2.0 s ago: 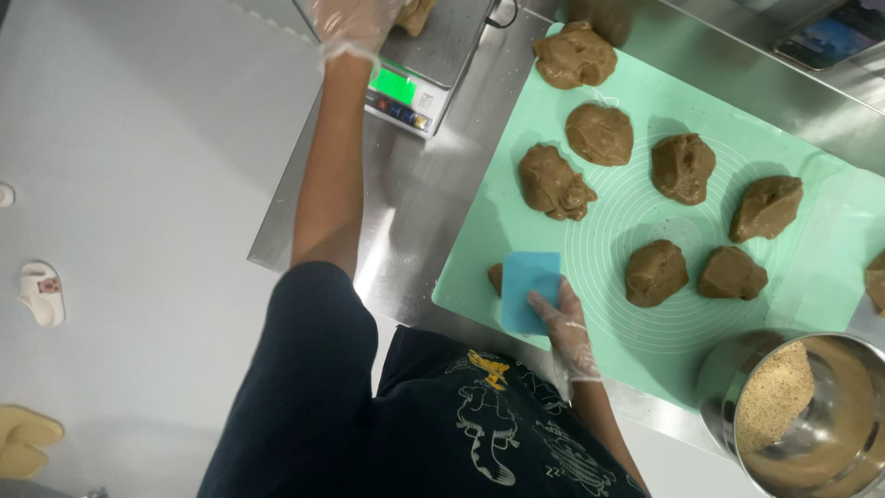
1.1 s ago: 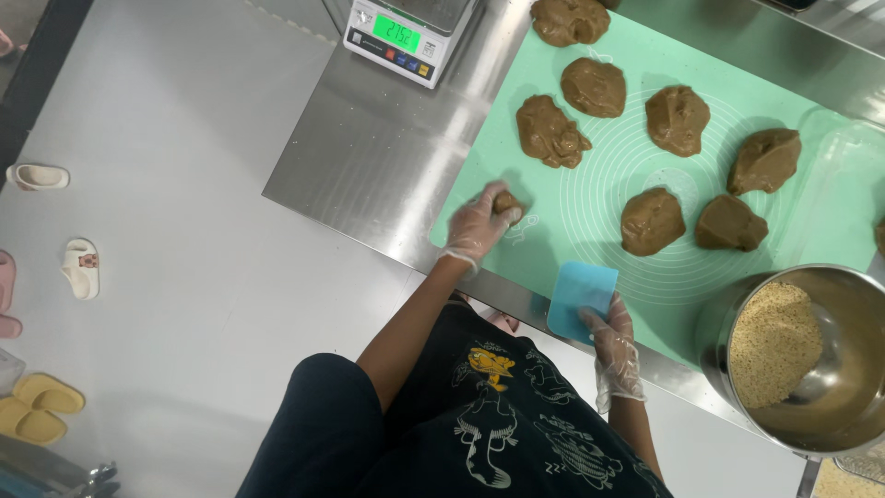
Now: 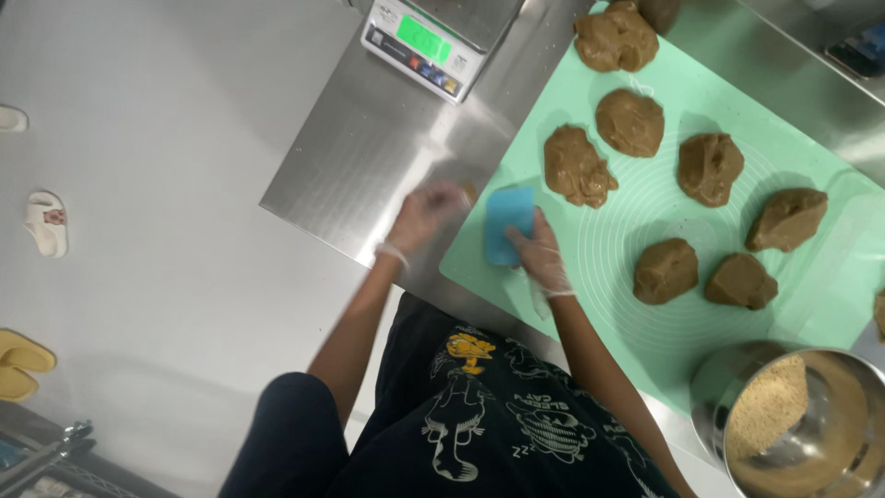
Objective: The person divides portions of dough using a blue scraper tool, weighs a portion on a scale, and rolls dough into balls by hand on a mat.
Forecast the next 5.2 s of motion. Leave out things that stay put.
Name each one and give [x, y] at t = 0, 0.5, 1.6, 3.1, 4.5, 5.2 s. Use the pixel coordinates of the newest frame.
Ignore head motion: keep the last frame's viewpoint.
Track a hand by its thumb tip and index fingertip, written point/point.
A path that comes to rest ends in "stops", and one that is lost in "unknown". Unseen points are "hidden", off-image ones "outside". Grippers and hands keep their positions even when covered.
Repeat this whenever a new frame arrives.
blue plastic scraper: [509, 225] [561, 264] [584, 330] [560, 277] [585, 280] [499, 242]
small brown dough scrap: [502, 230] [503, 228] [512, 219] [502, 233] [521, 229] [530, 235]
right hand: [510, 226]/[520, 209] [556, 270]/[568, 254] [585, 335]/[606, 316] [562, 280]/[569, 264] [574, 298]/[589, 280] [508, 248]/[518, 228]

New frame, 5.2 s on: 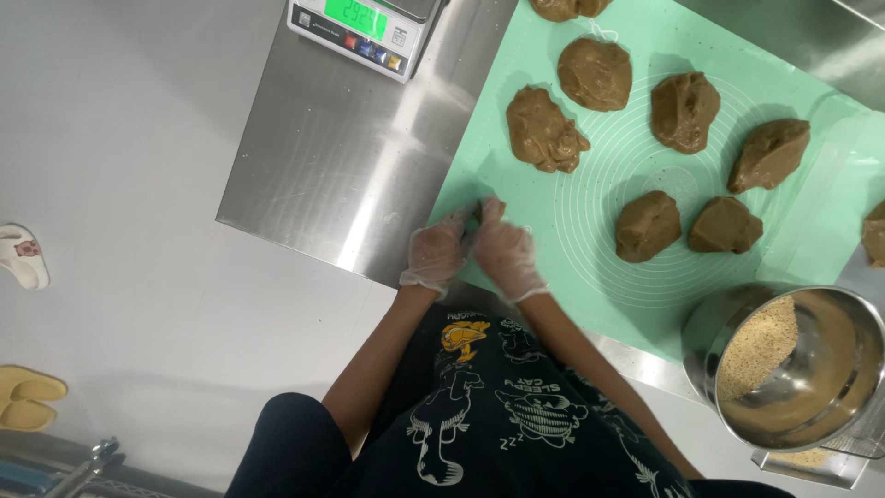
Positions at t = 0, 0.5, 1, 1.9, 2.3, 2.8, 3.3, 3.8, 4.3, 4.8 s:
blue plastic scraper: [477, 219] [548, 231] [590, 314] [574, 265] [532, 253] [547, 279] stops
steel bowl of crumbs: [788, 365] [788, 365] [788, 365] [788, 365] [788, 365] [788, 365] [811, 379] [869, 299] [824, 240] [858, 289]
small brown dough scrap: [506, 207] [513, 211] [513, 211] [456, 190] [443, 181] [462, 222] [462, 222] [443, 219] [416, 213] [457, 211]
left hand: [473, 228]/[472, 210] outside [483, 83]/[480, 50] [469, 192]/[468, 175] [456, 202]/[436, 159] [391, 63]/outside [450, 120]/[452, 80] [448, 235]/[430, 195] [417, 218]/[415, 205] [462, 220]/[459, 201]
right hand: [487, 223]/[495, 201] [544, 248]/[546, 221] [589, 329]/[602, 309] [581, 285]/[586, 276] [550, 261]/[554, 255] [651, 372]/[689, 373] [704, 415]/[717, 425] [757, 340]/[765, 356] [749, 294]/[765, 296] [764, 327]/[797, 355]

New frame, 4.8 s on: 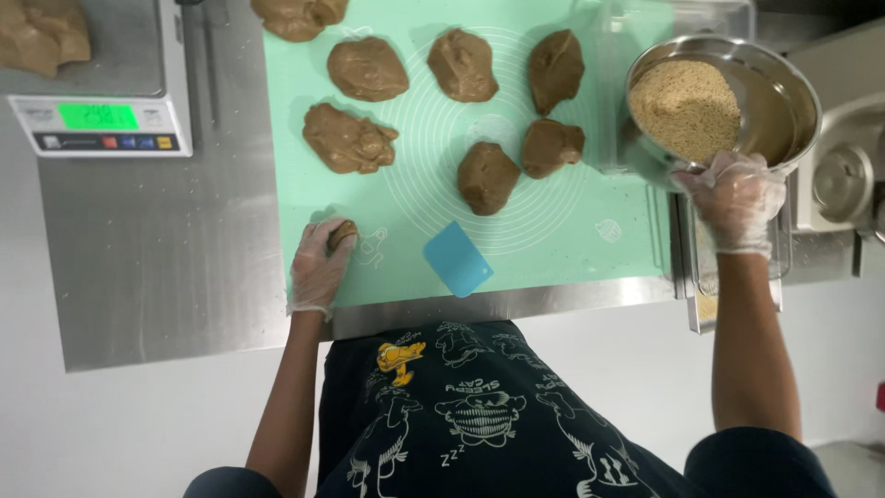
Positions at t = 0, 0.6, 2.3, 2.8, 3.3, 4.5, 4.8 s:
blue plastic scraper: [458, 259] [458, 259] [387, 221] [437, 235] [505, 254] [502, 229] [502, 229]
steel bowl of crumbs: [719, 113] [662, 219] [678, 198] stops
small brown dough scrap: [343, 234] [346, 237] [372, 229] [378, 222] [378, 222] hidden hidden
brown dough portion: [42, 33] [42, 33] [42, 33] [42, 33] [42, 33] outside [327, 172]
left hand: [353, 239]/[343, 222] [345, 237]/[339, 224] [381, 243]/[372, 225] [147, 115]/[142, 104] [283, 205]/[287, 198] outside [301, 169]/[303, 165]
right hand: [675, 183]/[713, 193] [619, 277]/[633, 281] [399, 227]/[405, 212] [431, 245]/[437, 218] [509, 262]/[522, 231] [843, 55]/[865, 47] [460, 207]/[508, 156]

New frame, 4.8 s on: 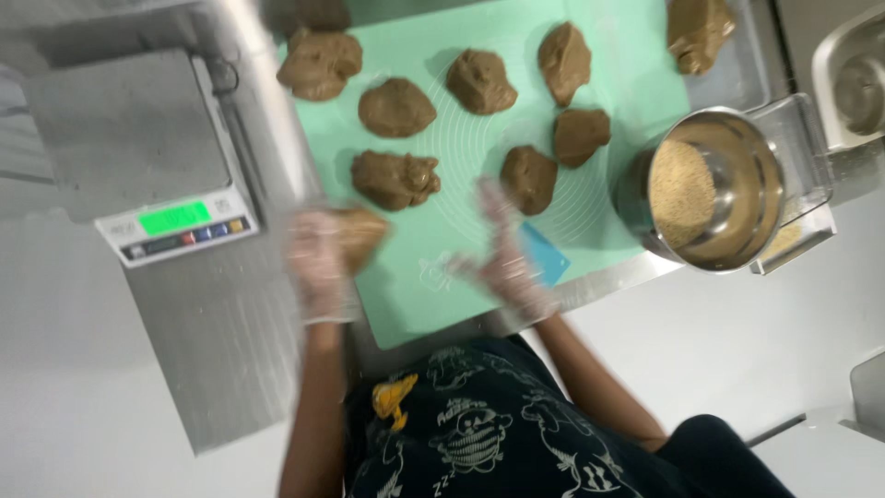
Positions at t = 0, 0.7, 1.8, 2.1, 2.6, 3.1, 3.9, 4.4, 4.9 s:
brown dough portion: [353, 238] hidden [422, 283] [416, 263] [418, 248] [423, 291] [428, 299] [439, 301] [428, 291]
knobbly brown dough lump: [396, 178] [396, 178] [396, 178] [396, 178] [396, 178] [396, 178] [459, 76] [487, 22] [487, 22]
left hand: [326, 233]/[327, 227] [423, 265]/[415, 225] [395, 280]/[383, 266] [419, 263]/[412, 229] [416, 267]/[413, 232] [414, 338]/[408, 294] [424, 323]/[424, 291] [441, 343]/[434, 291] [440, 346]/[439, 306]
right hand: [483, 248]/[522, 193] [434, 256]/[423, 222] [446, 282]/[462, 270] [411, 258]/[409, 217] [431, 249]/[425, 213] [441, 327]/[443, 278] [457, 89]/[452, 84] [445, 281]/[446, 243] [446, 327]/[442, 282]

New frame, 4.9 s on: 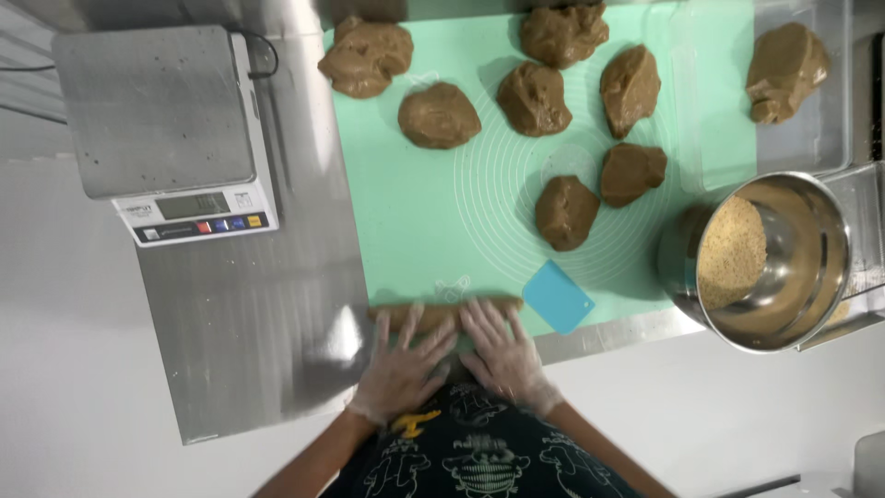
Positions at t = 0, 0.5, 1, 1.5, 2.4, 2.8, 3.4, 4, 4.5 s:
blue plastic scraper: [557, 296] [557, 296] [557, 296] [557, 296] [517, 346] [447, 248] [432, 353] [353, 296] [288, 290]
brown dough portion: [448, 315] [452, 318] [442, 300] [451, 317] [435, 262] [439, 255] [475, 259] [497, 306] [495, 313]
tapered brown dough piece: hidden hidden hidden hidden hidden hidden [376, 215] [311, 214] [311, 214]
ridged brown dough lump: [534, 98] [518, 126] [513, 162] stops
left hand: [453, 374]/[458, 333] [445, 337]/[456, 311] [456, 349]/[463, 303] [428, 347]/[440, 304] [389, 260]/[392, 239] [434, 273]/[426, 242] [400, 194]/[390, 173] [402, 325]/[401, 296] [485, 336]/[474, 285]
right hand: [461, 354]/[463, 308] [506, 143]/[527, 107] [444, 332]/[460, 287] [463, 342]/[462, 303] [511, 325]/[539, 309] [448, 245]/[467, 226] [436, 329]/[458, 304] [465, 329]/[465, 293] [459, 353]/[463, 309]

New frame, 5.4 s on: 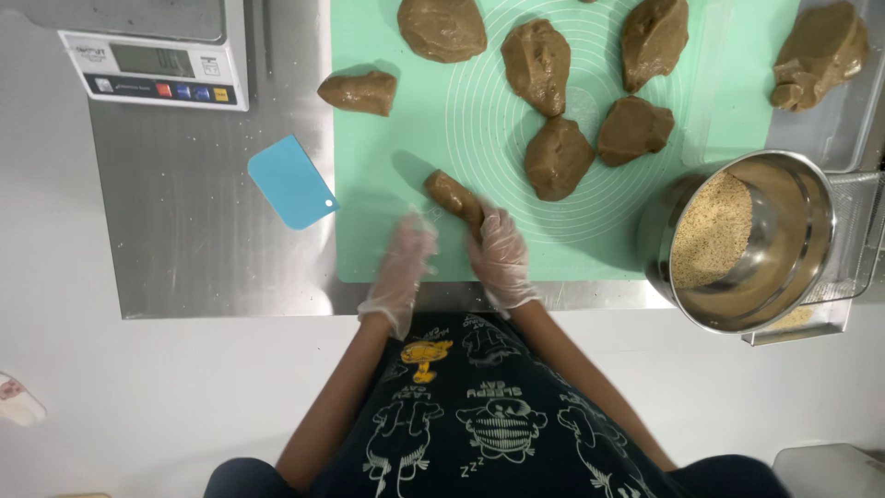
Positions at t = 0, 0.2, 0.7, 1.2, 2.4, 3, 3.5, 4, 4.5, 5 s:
brown dough portion: [458, 201] [437, 206] [442, 180] hidden [457, 198] [429, 223] [445, 232] [435, 266] stops
left hand: [429, 233]/[416, 210] [452, 205]/[440, 190] [474, 192]/[465, 140] [457, 222]/[448, 185] [441, 167]/[442, 123] [445, 222]/[443, 180] [439, 230]/[435, 186] [446, 306]/[448, 271] stops
right hand: [467, 233]/[481, 193] [428, 299]/[441, 257] [429, 169]/[458, 130] [448, 203]/[458, 161] [469, 147]/[474, 108] [436, 191]/[461, 151] [454, 205]/[475, 162] [441, 277]/[452, 238] [438, 297]/[462, 250] [443, 293]/[463, 246]

